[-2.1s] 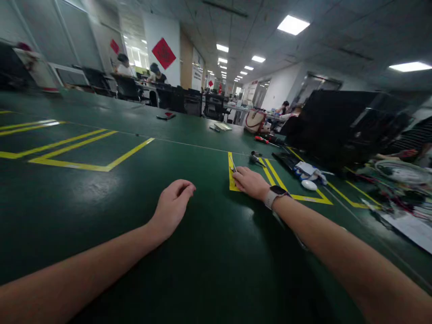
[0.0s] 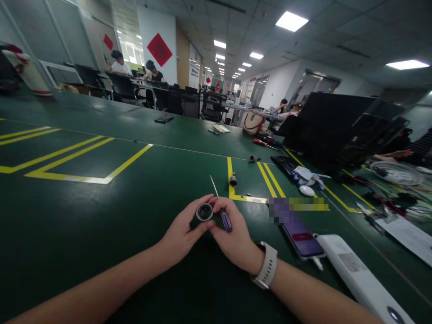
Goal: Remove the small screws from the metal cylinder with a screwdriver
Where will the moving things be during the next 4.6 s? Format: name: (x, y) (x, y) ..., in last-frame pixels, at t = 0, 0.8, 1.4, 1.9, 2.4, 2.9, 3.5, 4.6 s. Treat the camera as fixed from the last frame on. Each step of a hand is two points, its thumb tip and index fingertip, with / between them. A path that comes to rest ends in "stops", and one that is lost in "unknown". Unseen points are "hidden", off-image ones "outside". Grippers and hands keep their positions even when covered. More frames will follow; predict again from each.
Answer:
purple-handled screwdriver: (221, 206) (241, 229) (225, 225) (222, 229) (224, 224) (224, 226) (230, 226) (222, 221)
metal cylinder: (205, 212) (198, 220) (190, 220) (189, 220) (193, 224) (195, 228) (194, 225) (191, 220)
metal cylinder with shaft: (234, 180) (233, 183) (225, 178) (222, 173) (224, 170) (229, 168) stops
left hand: (211, 221)/(213, 198) (210, 219)/(205, 222) (202, 215)/(193, 224) (199, 215)/(191, 224) (201, 221)/(196, 228) (198, 225)/(198, 230) (198, 224)/(198, 228) (193, 217)/(193, 222)
right hand: (210, 225)/(212, 217) (235, 219)/(230, 239) (218, 218)/(218, 224) (215, 223)/(213, 231) (221, 216)/(221, 224) (226, 210)/(226, 225) (229, 210)/(231, 226) (214, 220)/(213, 225)

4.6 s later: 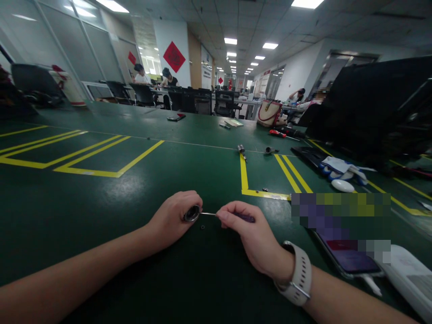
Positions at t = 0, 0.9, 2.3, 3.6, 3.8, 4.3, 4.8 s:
purple-handled screwdriver: (228, 216) (227, 215) (231, 225) (230, 230) (230, 225) (230, 220) (230, 215)
right hand: (217, 214)/(217, 220) (221, 212)/(217, 214) (221, 216)/(220, 231) (219, 225)/(216, 241) (220, 219)/(218, 235) (222, 213)/(218, 227) (229, 205)/(224, 216)

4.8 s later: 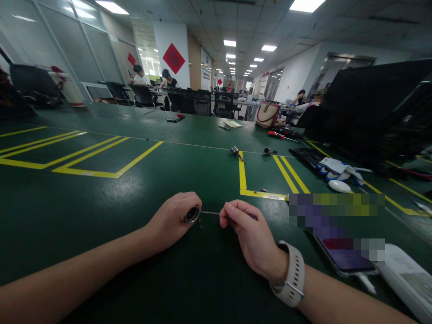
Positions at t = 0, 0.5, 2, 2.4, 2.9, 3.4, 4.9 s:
purple-handled screwdriver: (228, 215) (228, 215) (234, 211) (239, 208) stops
metal cylinder: (192, 214) (193, 215) (192, 212) (193, 200) stops
small dark screw: hidden hidden hidden (212, 212) (212, 212) (212, 212) (214, 203)
left hand: (194, 213)/(197, 217) (194, 214)/(197, 218) (195, 210)/(196, 214) (201, 205)/(199, 196) (199, 203)/(202, 189) (198, 203)/(203, 191) (199, 204)/(204, 192)
right hand: (227, 205)/(222, 216) (225, 205)/(220, 217) (230, 204)/(229, 214) (237, 194)/(235, 209) (238, 194)/(235, 211) (233, 198)/(231, 215) (231, 198)/(231, 215)

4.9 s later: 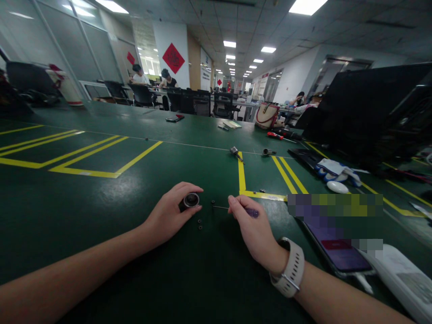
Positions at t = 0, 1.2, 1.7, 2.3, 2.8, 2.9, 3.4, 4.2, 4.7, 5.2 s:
purple-handled screwdriver: (237, 210) (241, 209) (232, 218) (221, 227) (224, 224) (232, 218) (229, 219) (230, 220) (221, 225) (218, 230)
metal cylinder: (190, 201) (198, 198) (199, 199) (196, 203) (194, 202) (195, 199) (199, 196) (200, 197) (195, 203) (194, 203)
small dark screw: (200, 221) (200, 221) (200, 221) (200, 221) (200, 221) (200, 221) (200, 221) (203, 201) hidden hidden
small dark screw: (213, 203) (219, 212) (203, 202) hidden hidden hidden hidden hidden hidden hidden
left hand: (198, 205)/(203, 193) (199, 205)/(205, 184) (201, 206)/(204, 189) (200, 203)/(201, 193) (200, 202)/(199, 192) (198, 202)/(198, 189) (200, 203)/(201, 187) (200, 201)/(204, 187) (201, 205)/(202, 193) (198, 203)/(202, 194)
right hand: (231, 198)/(231, 215) (231, 198)/(236, 216) (223, 214)/(224, 228) (209, 230)/(204, 232) (213, 224)/(209, 230) (224, 209)/(220, 226) (221, 207)/(220, 228) (223, 214)/(220, 228) (211, 224)/(208, 232) (207, 229)/(204, 235)

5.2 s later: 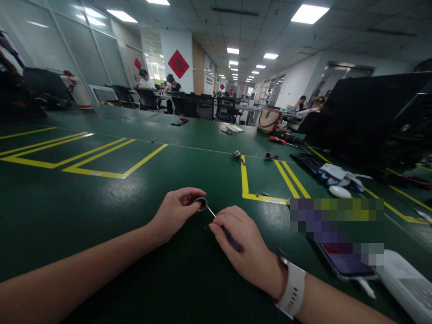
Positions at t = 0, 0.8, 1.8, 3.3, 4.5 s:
purple-handled screwdriver: (224, 229) (227, 223) (235, 231) (226, 230) (229, 220)
right hand: (214, 228)/(210, 234) (219, 222)/(216, 230) (223, 217)/(228, 243) (213, 229)/(212, 235) (218, 220)/(213, 225)

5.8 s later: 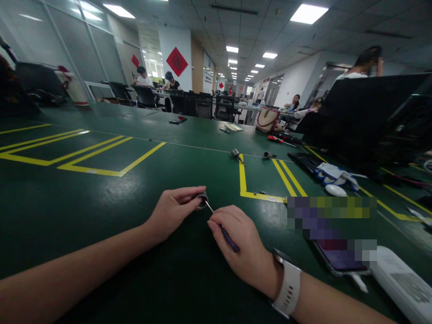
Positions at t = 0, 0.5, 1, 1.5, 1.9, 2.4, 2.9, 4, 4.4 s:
purple-handled screwdriver: (222, 227) (218, 231) (231, 218) (235, 212) (226, 227) (222, 226) (223, 223) (224, 220) (224, 218)
metal cylinder: (201, 201) (199, 202) (200, 199) (192, 202) (192, 208) stops
left hand: (204, 201)/(207, 188) (204, 200)/(207, 192) (201, 207)/(210, 190) (204, 206)/(196, 199) (205, 209)/(196, 213) stops
right hand: (213, 227)/(207, 231) (210, 231)/(203, 234) (221, 214)/(218, 223) (229, 210)/(225, 212) (214, 228)/(209, 231) (212, 229)/(202, 231) (215, 223)/(204, 225) (217, 218)/(206, 223) (218, 219)/(207, 221)

